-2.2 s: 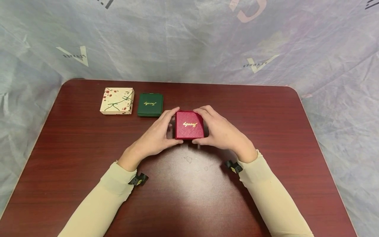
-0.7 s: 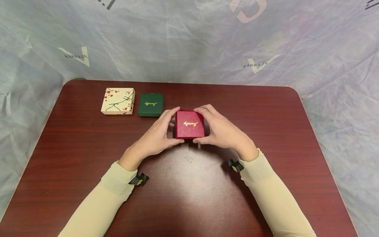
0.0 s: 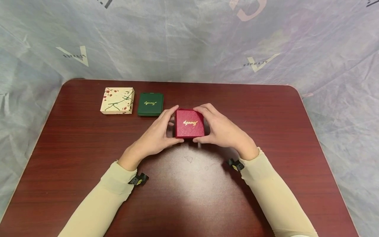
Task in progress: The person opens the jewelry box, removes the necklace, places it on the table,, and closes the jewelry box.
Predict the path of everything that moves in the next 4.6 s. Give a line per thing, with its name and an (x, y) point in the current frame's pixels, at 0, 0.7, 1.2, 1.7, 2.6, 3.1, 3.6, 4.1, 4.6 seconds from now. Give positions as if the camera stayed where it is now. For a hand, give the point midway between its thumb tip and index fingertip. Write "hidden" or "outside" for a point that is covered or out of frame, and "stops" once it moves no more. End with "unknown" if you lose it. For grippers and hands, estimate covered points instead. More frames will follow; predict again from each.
red jewelry box lid with gold lettering: (190, 123) (190, 123) (191, 123) (190, 123) (199, 126) (217, 127) (242, 131) (260, 138) (263, 144)
thin silver necklace: hidden hidden hidden hidden (181, 119) (187, 124) stops
right hand: (194, 125) (194, 125) (195, 125) (195, 125) (203, 125) (221, 126) (246, 132) (263, 140) (266, 146)

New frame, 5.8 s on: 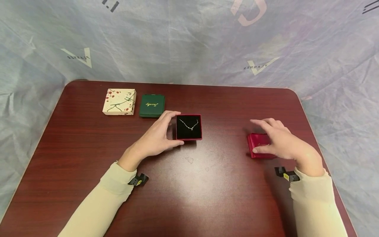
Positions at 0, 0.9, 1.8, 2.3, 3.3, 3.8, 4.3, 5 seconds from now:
red jewelry box base: (189, 128) (191, 132) (186, 146) stops
black foam insert: (189, 127) (190, 130) (187, 141) (187, 141) (187, 141) (187, 141) (187, 142) (188, 138)
thin silver necklace: (189, 126) (190, 130) (188, 141) (188, 141) (187, 140) (188, 141) (188, 143) (189, 138)
left hand: (182, 128) (183, 132) (182, 144) stops
right hand: (253, 136) (223, 128) (200, 138) (197, 137) (197, 137) (198, 138) (197, 137) (199, 129)

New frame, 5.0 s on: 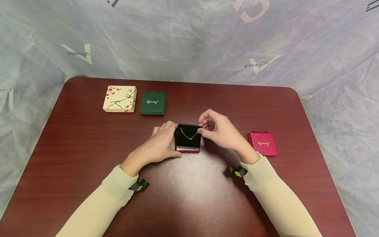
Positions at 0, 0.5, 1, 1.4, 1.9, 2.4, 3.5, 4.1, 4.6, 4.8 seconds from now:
thin silver necklace: (189, 136) (191, 134) (191, 133) (191, 132) (190, 130) (188, 130) (188, 128) (189, 127) (188, 124) (187, 123)
left hand: (181, 142) (183, 138) (182, 131) stops
right hand: (200, 127) (201, 124) (202, 122) (202, 120) (200, 124) (192, 134) (192, 127) (196, 127) (192, 123) (192, 121)

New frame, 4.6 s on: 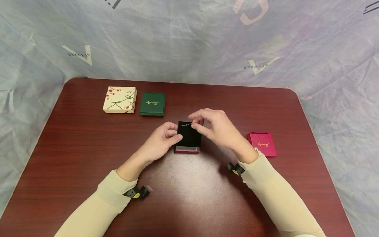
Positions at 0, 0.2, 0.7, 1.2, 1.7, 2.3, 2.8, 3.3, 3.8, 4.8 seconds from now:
thin silver necklace: (188, 125) (187, 123) (183, 123) (180, 121) (177, 121) (179, 118) (193, 118) (199, 116) stops
right hand: (192, 124) (192, 122) (185, 119) (179, 118) (176, 116) (182, 114) (189, 110) (199, 108) (203, 109) (201, 105)

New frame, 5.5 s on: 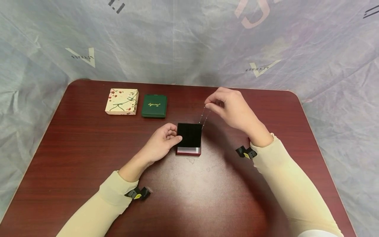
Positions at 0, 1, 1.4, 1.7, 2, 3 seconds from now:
thin silver necklace: (204, 117) (226, 113) (232, 113) (232, 113) (230, 109) (222, 99)
right hand: (207, 106) (235, 99) (244, 98) (242, 97) (241, 91) (228, 85)

